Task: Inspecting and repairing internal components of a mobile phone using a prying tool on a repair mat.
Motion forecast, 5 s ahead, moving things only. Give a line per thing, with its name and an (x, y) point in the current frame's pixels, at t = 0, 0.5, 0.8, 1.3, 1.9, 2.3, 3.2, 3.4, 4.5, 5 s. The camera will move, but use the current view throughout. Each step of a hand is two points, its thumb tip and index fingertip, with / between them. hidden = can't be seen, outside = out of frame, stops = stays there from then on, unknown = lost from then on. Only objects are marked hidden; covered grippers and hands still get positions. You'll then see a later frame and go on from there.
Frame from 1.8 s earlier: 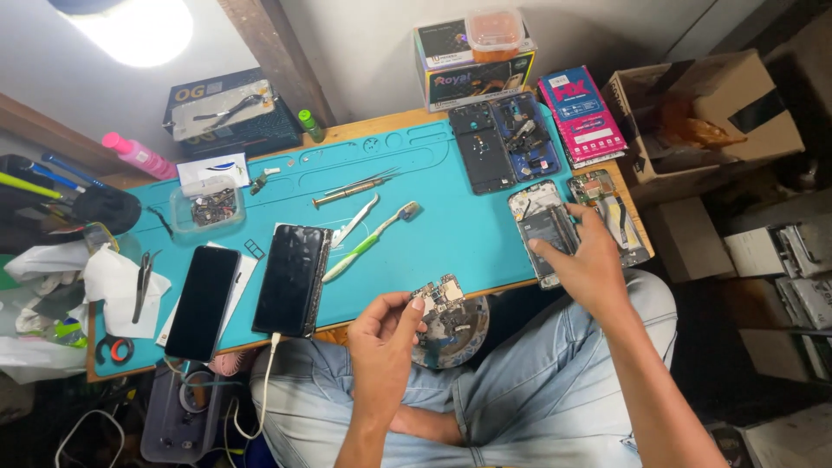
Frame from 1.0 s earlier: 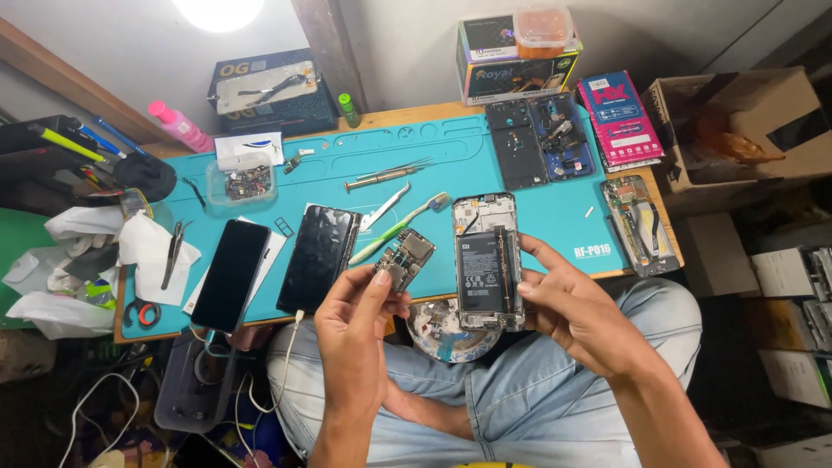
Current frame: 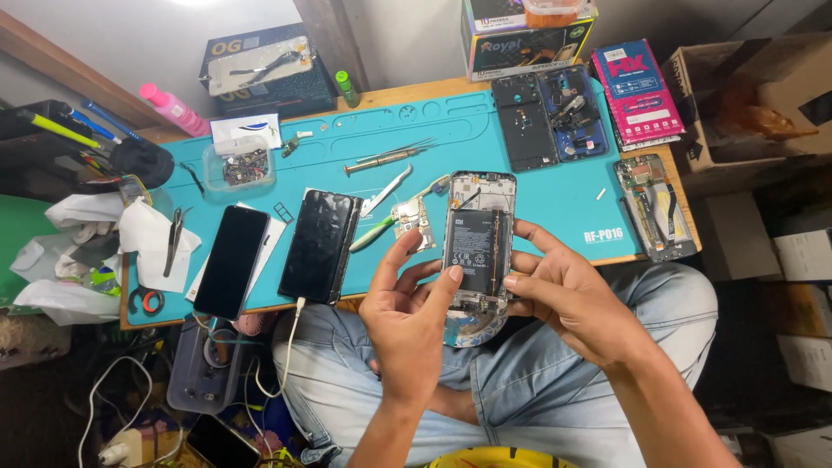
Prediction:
opened phone frame with battery: (478, 242) (602, 218) (665, 214) (614, 194) (462, 192) (468, 188) (477, 185) (476, 186) (559, 177) (560, 184)
phone motherboard: (412, 224) (499, 229) (567, 202) (576, 195) (587, 186) stops
flat flex ribbon cable: (497, 251) (614, 234) (667, 235) (613, 213) (472, 207) (477, 203) (479, 211) (479, 209) (445, 192) (451, 163)
left hand: (455, 272)/(419, 235) (490, 242)/(477, 224) (559, 210)/(556, 195) (545, 191)/(548, 181) (461, 253)/(459, 238) (464, 244)/(465, 233) (468, 232)/(463, 227) (469, 234)/(462, 231) (438, 217)/(439, 210) (424, 172)/(429, 165)
right hand: (504, 274)/(498, 219) (619, 234)/(618, 205) (684, 230)/(680, 202) (674, 206)/(635, 181) (492, 215)/(480, 179) (493, 218)/(483, 179) (487, 232)/(487, 188) (483, 231)/(485, 185) (604, 204)/(580, 170) (596, 207)/(586, 184)

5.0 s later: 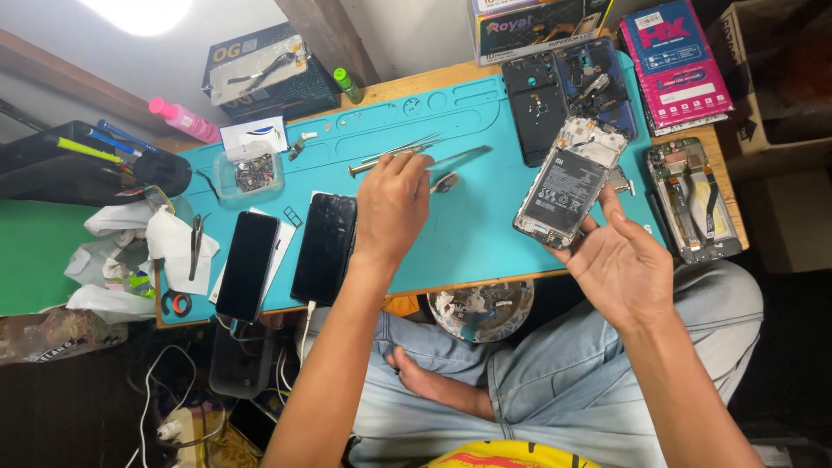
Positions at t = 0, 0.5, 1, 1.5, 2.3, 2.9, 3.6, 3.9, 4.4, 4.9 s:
opened phone frame with battery: (571, 183) (543, 181) (532, 175) (529, 176) (528, 175) (526, 176) (527, 178) stops
small metal screwdriver: (369, 164) (369, 164) (399, 157) (478, 256) (509, 267) (531, 245) (525, 251) stops
left hand: (426, 172)/(430, 164) (384, 162)/(388, 156) (393, 175)/(388, 167) (490, 253)/(491, 252) (515, 258)/(517, 257) (521, 262)/(520, 256) (521, 266)/(504, 259) (525, 258)/(505, 258) (521, 268)/(509, 247) (513, 265)/(507, 250)
right hand: (609, 210)/(601, 181) (581, 181)/(537, 163) (564, 179)/(526, 168) (559, 179)/(528, 169) (560, 177)/(531, 175) (558, 180)/(529, 178) (559, 184)/(534, 173) (555, 187)/(531, 176) stops

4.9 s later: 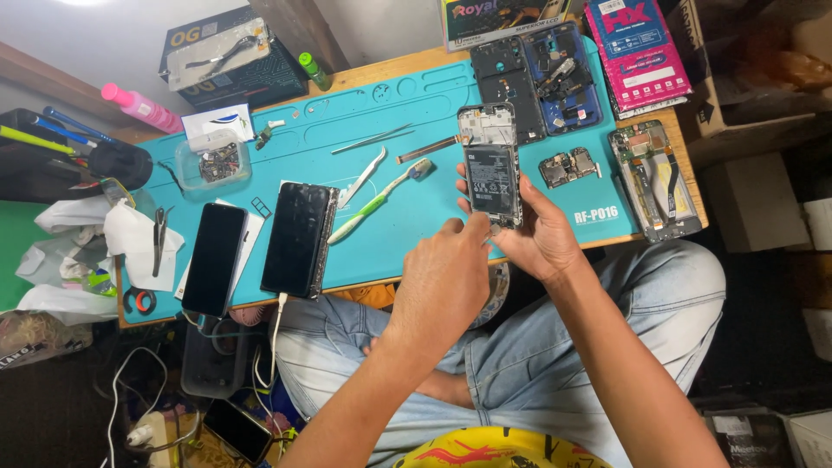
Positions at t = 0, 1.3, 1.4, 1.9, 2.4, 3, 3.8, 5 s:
opened phone frame with battery: (491, 166) (711, 115) (765, 115) outside outside (683, 152) (483, 163) (478, 181)
phone motherboard: (568, 166) (568, 166) (568, 166) (582, 172) (580, 164) (573, 80) (565, 84) (565, 84)
small metal screwdriver: (490, 235) (388, 240) stops
left hand: (483, 248)/(478, 234) (458, 219)/(456, 210) (520, 214)/(516, 198) (564, 190)/(549, 166) (571, 181)/(553, 157) (559, 102)/(541, 72) (457, 235)/(461, 224) (464, 235)/(466, 232)
right hand: (520, 174)/(498, 159) (745, 145)/(682, 92) (799, 151)/(730, 94) outside/(816, 117) outside/(807, 122) (724, 168)/(669, 132) (514, 180)/(460, 145) (505, 203)/(462, 155)

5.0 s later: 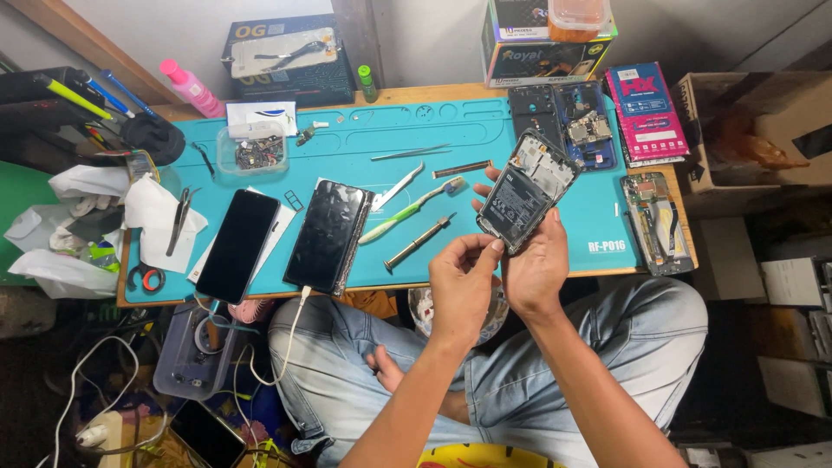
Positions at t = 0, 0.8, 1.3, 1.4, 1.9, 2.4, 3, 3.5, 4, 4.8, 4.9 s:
opened phone frame with battery: (528, 191) (531, 192) (569, 192) (636, 195) (743, 195) (706, 193) (335, 321) (637, 147) (573, 192) (519, 192) (516, 193)
thin black antenna wire: hidden hidden hidden (523, 215) (595, 207) (580, 220) (551, 209) stops
left hand: (499, 242)/(499, 240) (507, 241)/(507, 242) (495, 233)/(495, 235) (498, 226)/(498, 230) (535, 236)/(532, 234) (523, 235)/(522, 230) (515, 170)/(517, 173) (445, 196)/(448, 192) (428, 226)/(430, 226) (502, 254)/(501, 241) (500, 253)/(498, 242)
right hand: (553, 212)/(513, 168) (557, 210)/(517, 168) (619, 200)/(558, 166) (687, 209)/(629, 166) (811, 218)/(728, 163) (770, 212)/(685, 161) (401, 282)/(313, 277) (682, 158)/(618, 110) (607, 193)/(554, 170) (552, 183)/(504, 174) (550, 183)/(503, 175)

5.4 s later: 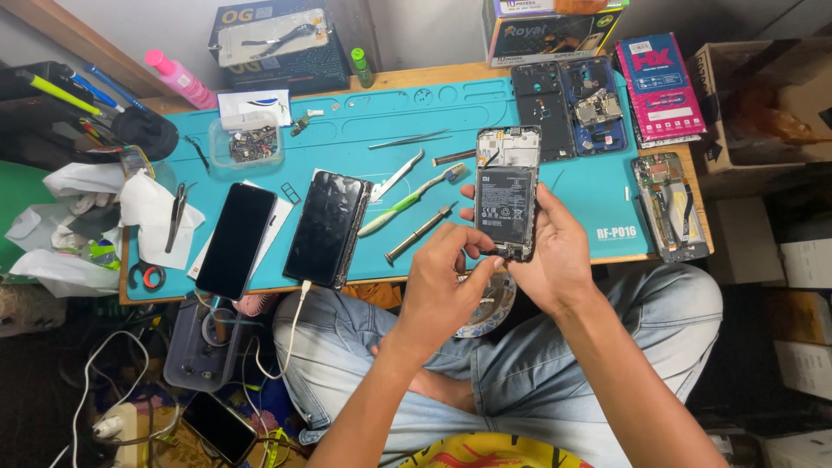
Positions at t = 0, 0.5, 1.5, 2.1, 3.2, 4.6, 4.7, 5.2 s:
opened phone frame with battery: (507, 194) (502, 195) (510, 195) (549, 205) (526, 219) (544, 166) (545, 167) (555, 168)
curved silver tweezers: (398, 175) (398, 175) (398, 175) (398, 175) (398, 175) (451, 204) (479, 224) (528, 244)
left hand: (496, 258)/(490, 249) (497, 260)/(488, 252) (476, 264)/(469, 249) (428, 237)/(418, 225) (431, 246)/(415, 233) (474, 193)/(478, 194) (500, 213)/(499, 221) (543, 239)/(538, 246)
right hand: (540, 179)/(493, 175) (532, 179)/(484, 178) (541, 178)/(495, 170) (587, 196)/(540, 180) (558, 221)/(526, 194) (576, 154)/(520, 142) (576, 156)/(519, 145) (587, 165)/(533, 148)

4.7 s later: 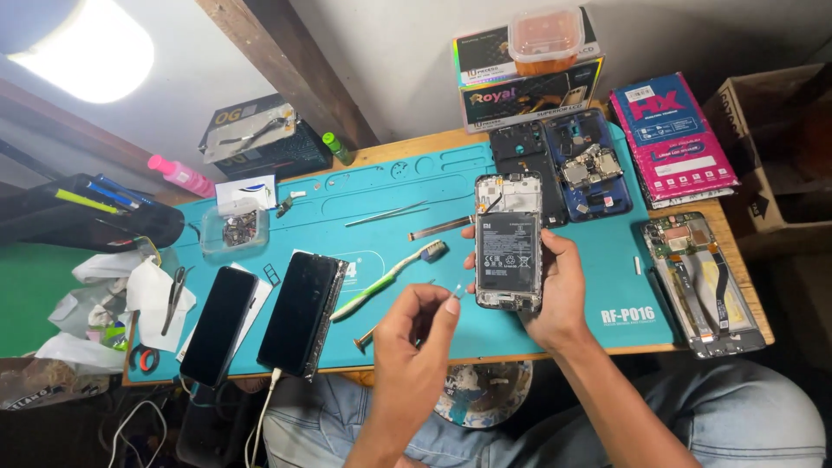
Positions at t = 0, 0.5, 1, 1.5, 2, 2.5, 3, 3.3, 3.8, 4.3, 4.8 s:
opened phone frame with battery: (508, 243) (519, 243) (523, 246) (534, 245) (554, 244) (555, 242) (560, 244) (568, 248) (575, 245) (527, 258) (520, 258)
curved silver tweezers: (435, 309) (493, 334) (496, 340) (499, 337) (503, 336) (500, 332) (501, 330) (504, 331) (482, 338) (494, 327) (481, 331)
left hand: (451, 300)/(454, 308) (504, 330)/(500, 339) (513, 333)/(511, 341) (518, 330)/(515, 335) (519, 330)/(512, 329) (513, 329)/(505, 329) (511, 325)/(502, 324) (515, 326)/(505, 326) (513, 333)/(494, 327) (520, 338)/(515, 316) (507, 330)/(505, 326)
right hand: (541, 230)/(479, 219) (554, 240)/(494, 221) (557, 239)/(498, 220) (571, 241)/(510, 218) (606, 238)/(527, 198) (614, 239)/(532, 199) (621, 247)/(548, 202) (631, 253)/(564, 204) (635, 245)/(559, 197) (572, 230)/(490, 220) (565, 227)/(483, 222)

